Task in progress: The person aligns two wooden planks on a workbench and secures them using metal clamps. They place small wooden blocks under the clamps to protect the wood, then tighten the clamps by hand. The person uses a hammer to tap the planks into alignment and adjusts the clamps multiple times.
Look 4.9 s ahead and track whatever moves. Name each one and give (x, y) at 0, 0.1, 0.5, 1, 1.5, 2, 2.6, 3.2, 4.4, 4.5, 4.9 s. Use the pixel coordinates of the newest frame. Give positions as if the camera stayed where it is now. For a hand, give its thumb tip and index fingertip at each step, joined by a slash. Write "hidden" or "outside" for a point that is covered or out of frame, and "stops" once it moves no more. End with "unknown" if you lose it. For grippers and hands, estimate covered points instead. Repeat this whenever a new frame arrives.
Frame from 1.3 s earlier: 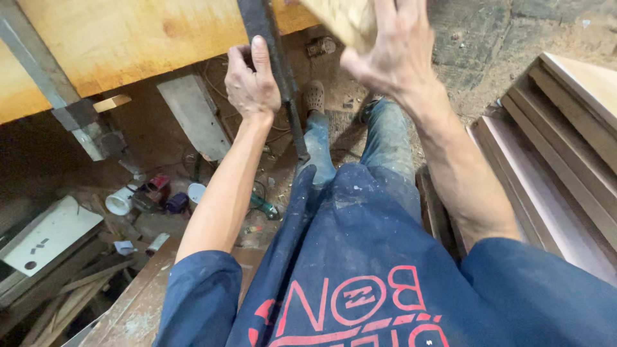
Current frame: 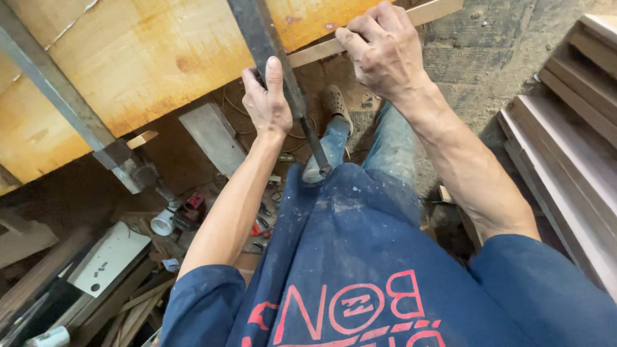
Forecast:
dark metal bar clamp: (273, 60) (272, 56) (269, 51) (245, 63) (223, 51) (204, 38) (216, 44) (227, 55) (211, 50) (203, 55) (199, 64)
thin wooden spacer strips: (371, 33) (369, 32) (327, 36) (304, 61) (321, 46) (320, 42) stops
left hand: (273, 61)/(267, 69) (273, 61)/(263, 68) (286, 63)/(249, 71) (292, 65)/(273, 56) (291, 64)/(270, 50) (288, 66)/(276, 45) (286, 65)/(283, 51) (283, 68)/(282, 56) (280, 69)/(282, 62) (279, 68)/(281, 62) (286, 65)/(291, 62)
right hand: (355, 42)/(344, 34) (346, 43)/(336, 37) (320, 53)/(320, 52) (320, 54)/(320, 43) (338, 30)/(327, 25) (333, 52)/(330, 50) (332, 143)/(322, 158) (322, 143)/(321, 149) (308, 158)/(321, 153) (307, 155)/(322, 149) (316, 153)/(326, 150)

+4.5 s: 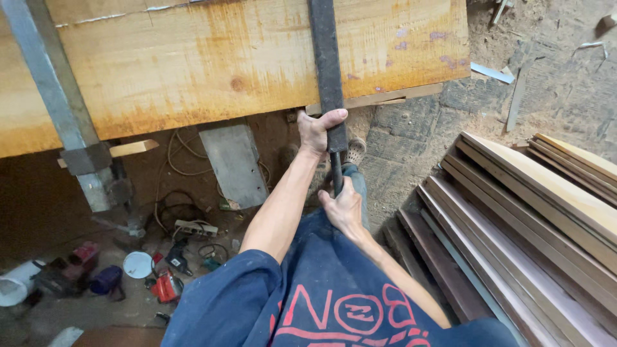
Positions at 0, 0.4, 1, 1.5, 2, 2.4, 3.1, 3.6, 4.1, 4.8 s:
dark metal bar clamp: (329, 82) (323, 88) (318, 88) (304, 91) (287, 169) (287, 169) (287, 169) hidden hidden hidden
left hand: (342, 111)/(335, 108) (346, 110)/(338, 110) (345, 110)/(338, 107) (348, 105)/(334, 98) (325, 145)/(312, 129) (298, 274)/(305, 271) (293, 279)/(299, 276) (217, 289)/(223, 286) (186, 294)/(198, 289) (107, 301)/(116, 294)
right hand: (321, 191)/(335, 187) (326, 191)/(336, 189) (330, 189)/(337, 187) (330, 187)/(338, 178) (362, 156)/(368, 147) (273, 203)/(271, 198) (220, 278)/(218, 272) (153, 251)/(153, 241) (37, 258)/(35, 252) outside

